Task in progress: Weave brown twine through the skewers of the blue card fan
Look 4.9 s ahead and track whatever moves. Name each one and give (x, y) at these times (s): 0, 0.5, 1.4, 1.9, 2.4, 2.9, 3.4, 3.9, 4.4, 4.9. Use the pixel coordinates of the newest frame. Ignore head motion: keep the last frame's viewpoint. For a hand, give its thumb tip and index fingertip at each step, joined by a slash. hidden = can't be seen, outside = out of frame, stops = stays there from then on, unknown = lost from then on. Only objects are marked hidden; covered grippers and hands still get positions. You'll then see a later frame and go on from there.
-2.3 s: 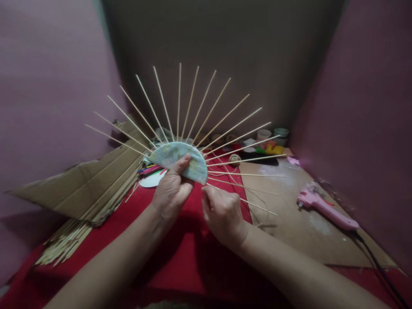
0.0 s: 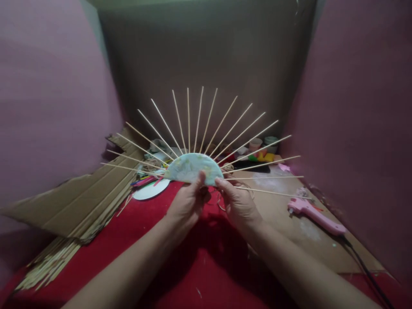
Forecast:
blue card fan with skewers: (194, 168) (201, 165) (213, 163) (210, 175) (206, 176) (203, 173) (205, 175) (228, 163) (223, 176) (221, 175)
brown twine strand: (221, 204) (219, 198) (216, 191) (226, 200) stops
left hand: (208, 173)/(207, 169) (224, 195)/(228, 190) (213, 195)/(216, 199) (220, 202)/(221, 204) (209, 181)/(210, 180) (202, 179)/(207, 179) (206, 180)/(210, 183) (166, 197)/(167, 197) (127, 199)/(125, 202) (175, 172)/(183, 176)
right hand: (217, 179)/(215, 170) (227, 176)/(225, 171) (229, 173)/(233, 172) (223, 174)/(227, 174) (227, 170)/(226, 172) (234, 169)/(230, 178) (233, 174)/(233, 197) (246, 165)/(251, 179) (240, 176)/(237, 179) (237, 178)/(238, 194)

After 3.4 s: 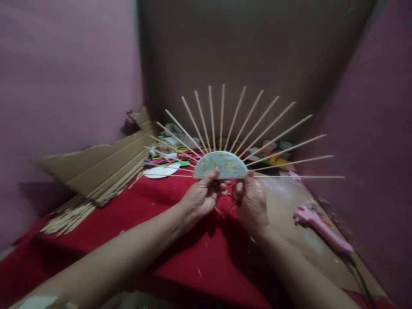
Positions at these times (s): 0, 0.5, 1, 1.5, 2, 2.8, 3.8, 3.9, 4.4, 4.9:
blue card fan with skewers: (220, 166) (245, 159) (236, 170) (236, 169) (240, 173) (246, 175) stops
short wooden stick: hidden hidden hidden (192, 156) (241, 154) (248, 155) (249, 164) (250, 165) (257, 170) (251, 173)
left hand: (219, 170)/(223, 174) (176, 179)/(178, 180) (139, 174)/(138, 176) (201, 156)/(207, 161) (249, 160)/(250, 163) (255, 163)/(255, 166) (258, 172)/(263, 174) (258, 172)/(262, 175) (265, 175)/(268, 183) (262, 181)/(267, 184)
right hand: (251, 169)/(244, 192) (264, 163)/(265, 179) (255, 173)/(250, 176) (252, 175)/(249, 190) (248, 179)/(240, 183) (251, 182)/(245, 172) (252, 180)/(246, 173) (253, 182)/(246, 171) (251, 185)/(246, 170) (249, 184)/(245, 171)

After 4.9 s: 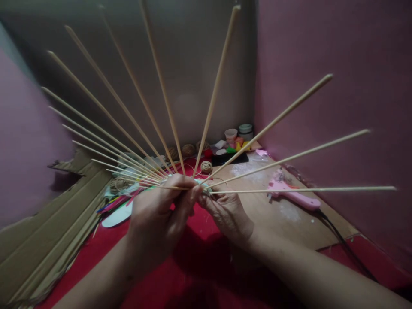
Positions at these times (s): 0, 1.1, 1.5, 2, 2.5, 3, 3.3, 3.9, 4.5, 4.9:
short wooden stick: (182, 188) (177, 195) (150, 180) (152, 174) (173, 189) (154, 172) (155, 170) (164, 176) (159, 171) (169, 177)
left hand: (198, 191)/(204, 192) (190, 199)/(197, 197) (166, 184)/(172, 181) (168, 175)/(173, 176) (191, 192)/(196, 191) (171, 173)/(176, 177) (169, 172)/(172, 172) (181, 179)/(185, 179) (173, 172)/(177, 172) (186, 179)/(189, 177)
right hand: (194, 196)/(188, 182) (194, 196)/(188, 198) (194, 192)/(188, 180) (196, 192)/(189, 180) (194, 192)/(188, 178) (195, 191)/(190, 189) (195, 191)/(191, 189) (197, 192)/(191, 182) (197, 188)/(197, 194) (196, 191)/(191, 186)

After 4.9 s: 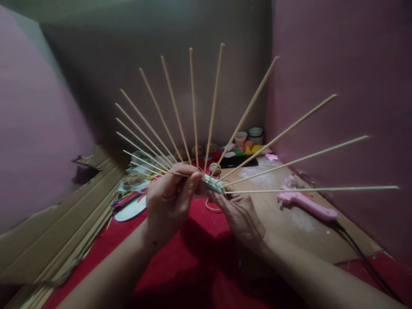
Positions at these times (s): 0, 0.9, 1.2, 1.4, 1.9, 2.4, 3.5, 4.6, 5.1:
blue card fan with skewers: (204, 185) (199, 185) (201, 185) (202, 186) (202, 185) (202, 186) (202, 179) (199, 181) (198, 178)
short wooden stick: (184, 176) (166, 168) (174, 169) (177, 169) (176, 167) (177, 170) (162, 162) (164, 167) (134, 157)
left hand: (200, 179)/(203, 177) (180, 168)/(184, 170) (188, 171)/(190, 173) (189, 171)/(192, 173) (188, 168)/(190, 172) (191, 172)/(193, 175) (168, 159)/(172, 167) (177, 169)/(179, 171) (154, 158)/(160, 165)
right hand: (208, 191)/(203, 186) (210, 191)/(207, 195) (210, 192)/(208, 197) (209, 193)/(207, 195) (209, 192)/(208, 197) (210, 191)/(207, 193) (217, 181)/(216, 193) (212, 187)/(217, 200) (216, 181)/(224, 199)

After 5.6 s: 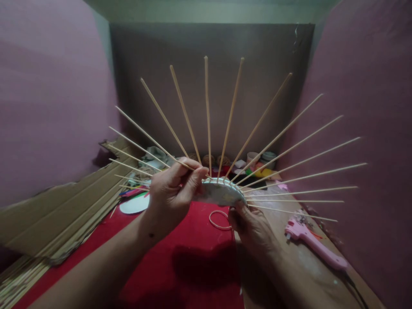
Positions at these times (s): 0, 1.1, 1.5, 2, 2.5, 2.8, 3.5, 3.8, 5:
blue card fan with skewers: (219, 191) (218, 192) (220, 194) (218, 188) (219, 190) (219, 190) (220, 191) (223, 185) (231, 202)
short wooden stick: (191, 168) (189, 168) (202, 176) (175, 159) (191, 166) (189, 166) (194, 171) (172, 156) (176, 197)
left hand: (205, 172)/(207, 176) (203, 171)/(206, 176) (213, 182)/(216, 183) (194, 162)/(197, 169) (203, 169)/(203, 175) (201, 169)/(202, 175) (205, 174)/(204, 181) (192, 158)/(192, 167) (195, 198)/(195, 200)
right hand: (236, 200)/(238, 216) (235, 200)/(237, 213) (234, 202)/(237, 217) (238, 197)/(233, 205) (237, 200)/(235, 205) (237, 199)/(234, 205) (239, 200)/(238, 211) (244, 196)/(236, 196) (236, 207)/(234, 199)

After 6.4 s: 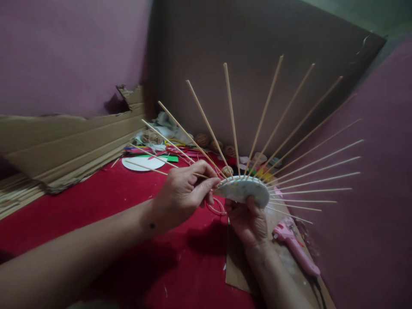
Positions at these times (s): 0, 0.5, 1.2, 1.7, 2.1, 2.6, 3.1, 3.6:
short wooden stick: (203, 177) (205, 181) (203, 180) (205, 182) (205, 182) (199, 182) (204, 184) (204, 186)
left hand: (218, 180)/(216, 185) (219, 184)/(219, 191) (218, 184)/(219, 188) (220, 187)/(222, 191) (221, 187)/(221, 192) (216, 186)/(219, 188) (219, 189)/(221, 193) (222, 191)/(223, 197)
right hand: (250, 196)/(246, 187) (250, 197)/(247, 187) (248, 197)/(244, 186) (248, 198)/(242, 188) (246, 199)/(241, 190) (242, 199)/(239, 189) (241, 200)/(237, 192) (238, 203)/(234, 195)

